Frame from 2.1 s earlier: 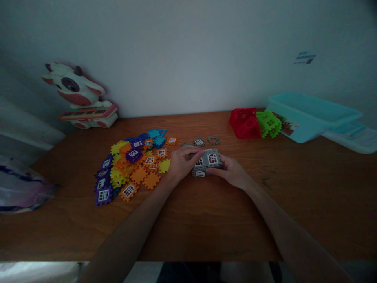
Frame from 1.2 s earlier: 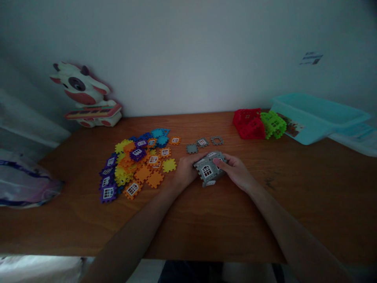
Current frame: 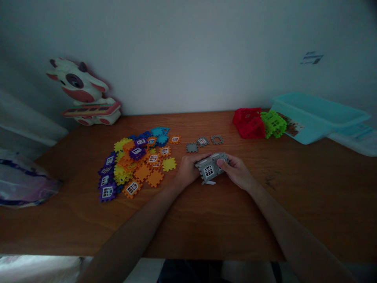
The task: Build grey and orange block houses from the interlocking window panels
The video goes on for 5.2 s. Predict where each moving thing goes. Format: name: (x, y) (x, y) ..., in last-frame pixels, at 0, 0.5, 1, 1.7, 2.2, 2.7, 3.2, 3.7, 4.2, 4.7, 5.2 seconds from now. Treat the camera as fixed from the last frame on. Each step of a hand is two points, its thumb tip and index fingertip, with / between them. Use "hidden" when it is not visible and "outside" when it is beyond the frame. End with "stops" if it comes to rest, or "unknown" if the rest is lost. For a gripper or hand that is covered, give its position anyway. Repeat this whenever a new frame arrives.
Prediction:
grey block house with white windows: (211, 168) (210, 167) (212, 168) (211, 160) (220, 152) (220, 152) (220, 153) (219, 151) (221, 155) (215, 155) (210, 154)
left hand: (204, 165)/(212, 154) (206, 165)/(212, 153) (204, 165)/(213, 154) (200, 164)/(206, 146) (214, 169)/(207, 142) (211, 165)/(210, 144) (212, 167)/(210, 144) (210, 165)/(207, 144) (211, 168)/(214, 151) (211, 168)/(215, 156) (208, 164)/(195, 158)
right hand: (216, 160)/(211, 161) (214, 160)/(211, 161) (217, 157)/(212, 160) (207, 181)/(218, 148) (227, 155)/(223, 143) (225, 157)/(221, 142) (232, 152)/(220, 144) (235, 150)/(219, 146) (222, 154)/(218, 152) (236, 147)/(230, 155) (218, 166)/(215, 159)

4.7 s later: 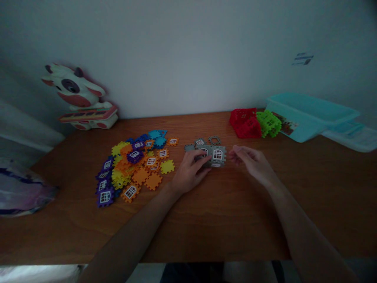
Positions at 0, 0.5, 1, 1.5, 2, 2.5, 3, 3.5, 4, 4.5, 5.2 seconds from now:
grey block house with white windows: (212, 156) (208, 155) (209, 156) (209, 156) (210, 157) (210, 156) (209, 156) (208, 162) (209, 165) (208, 156) (204, 155)
left hand: (209, 168)/(212, 156) (206, 164)/(193, 159) (209, 166)/(209, 164) (210, 168)/(209, 164) (210, 168)/(211, 162) (208, 157)/(208, 158) (210, 164)/(209, 161) (207, 172)/(208, 167) (208, 175)/(208, 171) (202, 160)/(193, 140) (204, 174)/(196, 144)
right hand: (233, 147)/(228, 155) (216, 167)/(213, 159) (214, 166)/(211, 165) (217, 157)/(214, 159) (215, 159)/(213, 159) (213, 165)/(211, 161) (212, 164)/(209, 161) (224, 162)/(218, 150) (221, 159)/(209, 155) (223, 157)/(218, 151) (209, 165)/(209, 159)

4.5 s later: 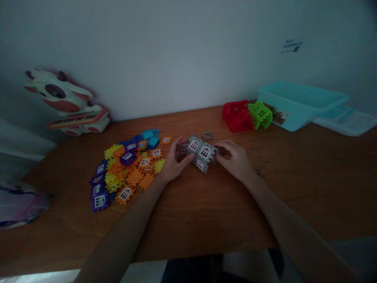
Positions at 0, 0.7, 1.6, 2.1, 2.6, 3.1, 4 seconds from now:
left hand: (194, 157)/(185, 138) (197, 170)/(188, 141) (190, 156)/(188, 141) (192, 160)/(190, 141) stops
right hand: (215, 152)/(210, 147) (202, 161)/(202, 155) (195, 164)/(200, 147) (198, 159)/(203, 140) (203, 157)/(204, 139) (202, 158)/(200, 139) (203, 157)/(195, 135)

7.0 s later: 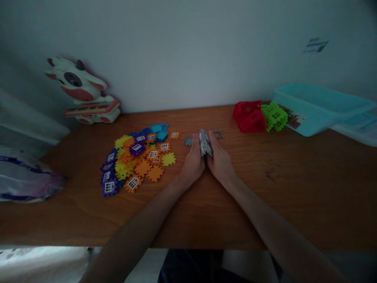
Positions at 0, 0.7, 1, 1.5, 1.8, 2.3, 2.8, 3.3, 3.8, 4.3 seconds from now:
grey block house with white windows: (205, 145) (204, 144) (206, 147) (207, 147) (213, 154) stops
left hand: (202, 154)/(199, 133) (205, 152)/(197, 133) (210, 161)/(194, 135) (211, 172)/(194, 132) (211, 171)/(197, 138) (214, 164)/(201, 144) (217, 165)/(206, 142) (214, 162)/(207, 142) (214, 163)/(206, 142) (214, 168)/(208, 143)
right hand: (209, 153)/(208, 130) (210, 154)/(207, 132) (212, 152)/(208, 133) (215, 169)/(214, 172) (216, 164)/(214, 161) (221, 159)/(217, 160) (221, 160)/(219, 160) (220, 165)/(217, 160) (220, 163)/(217, 161) (219, 166)/(218, 167)

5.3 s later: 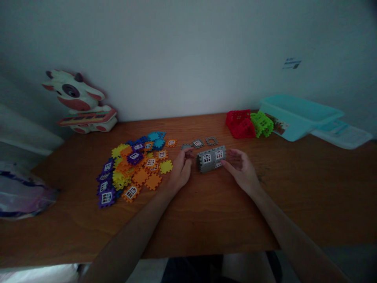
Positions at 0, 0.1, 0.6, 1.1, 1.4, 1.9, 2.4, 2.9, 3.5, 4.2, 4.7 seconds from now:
grey block house with white windows: (211, 159) (211, 159) (214, 160) (217, 155) (217, 161) (211, 162) (211, 159) (211, 157) (212, 161) (202, 165) (202, 165)
left hand: (191, 156)/(193, 149) (193, 161)/(192, 148) (206, 171)/(201, 153) (210, 172)/(203, 156) (205, 165)/(194, 154) (204, 179)/(201, 172) (209, 177)/(204, 158) (205, 173)/(203, 159) (207, 174)/(201, 169) (184, 157)/(189, 152) (185, 157)/(185, 152)
right hand: (222, 160)/(230, 152) (221, 162)/(232, 157) (213, 176)/(223, 176) (226, 166)/(230, 167) (229, 166)/(229, 165) (217, 174)/(226, 177) (213, 176)/(216, 156) (216, 173)/(214, 157) (221, 170)/(217, 162) (216, 152)/(211, 149) (221, 146)/(218, 144)

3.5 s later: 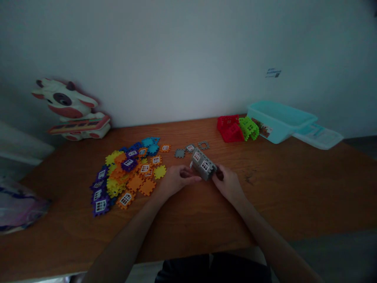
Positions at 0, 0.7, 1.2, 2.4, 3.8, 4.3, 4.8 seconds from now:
grey block house with white windows: (203, 165) (193, 169) (193, 169) (193, 169) (195, 166) (192, 165) (190, 163)
plain grey square panel: (180, 153) (180, 153) (177, 158) (221, 141) (215, 168) (217, 165) (211, 170)
left hand: (198, 177)/(193, 173) (177, 162)/(182, 157) (179, 162)/(179, 157) (178, 179)/(169, 178) (186, 170)/(184, 166) stops
right hand: (213, 173)/(209, 166) (207, 156)/(203, 153) (211, 151)/(210, 148) (225, 144)/(223, 144) (208, 173)/(210, 165) (213, 169)/(212, 162) (207, 175)/(206, 168)

